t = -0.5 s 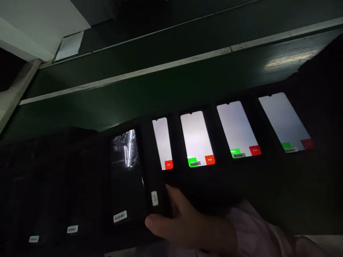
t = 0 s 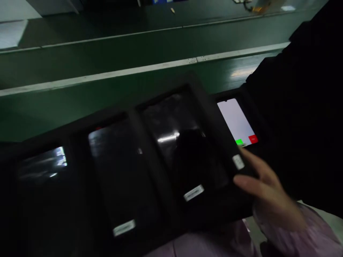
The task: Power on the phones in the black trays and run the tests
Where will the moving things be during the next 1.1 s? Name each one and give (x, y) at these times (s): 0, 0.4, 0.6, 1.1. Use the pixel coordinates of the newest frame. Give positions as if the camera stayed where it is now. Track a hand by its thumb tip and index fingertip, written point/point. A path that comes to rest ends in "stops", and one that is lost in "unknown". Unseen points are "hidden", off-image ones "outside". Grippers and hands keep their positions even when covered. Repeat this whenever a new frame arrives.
black foam tray of four phones: (86, 186) (182, 149) (185, 137) (185, 137)
right hand: (235, 163)/(222, 141) (298, 125)/(295, 109) (243, 131)/(242, 119) (159, 154)/(169, 133)

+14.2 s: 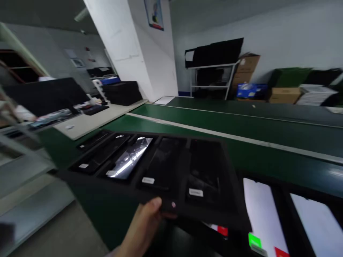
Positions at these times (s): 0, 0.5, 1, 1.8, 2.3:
black foam tray of four phones: (147, 168) (251, 216) stops

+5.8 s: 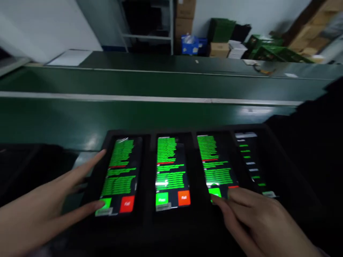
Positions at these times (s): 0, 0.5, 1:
right hand: (224, 199)/(221, 222) (158, 211)/(154, 213) (171, 187)/(162, 186)

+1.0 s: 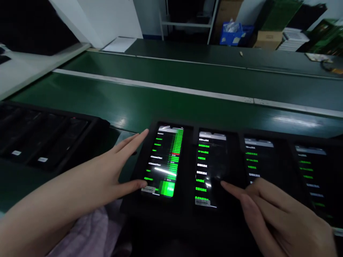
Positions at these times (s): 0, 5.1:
black foam tray of four phones: (27, 139) (260, 180)
left hand: (144, 173)/(144, 127) outside/(245, 218)

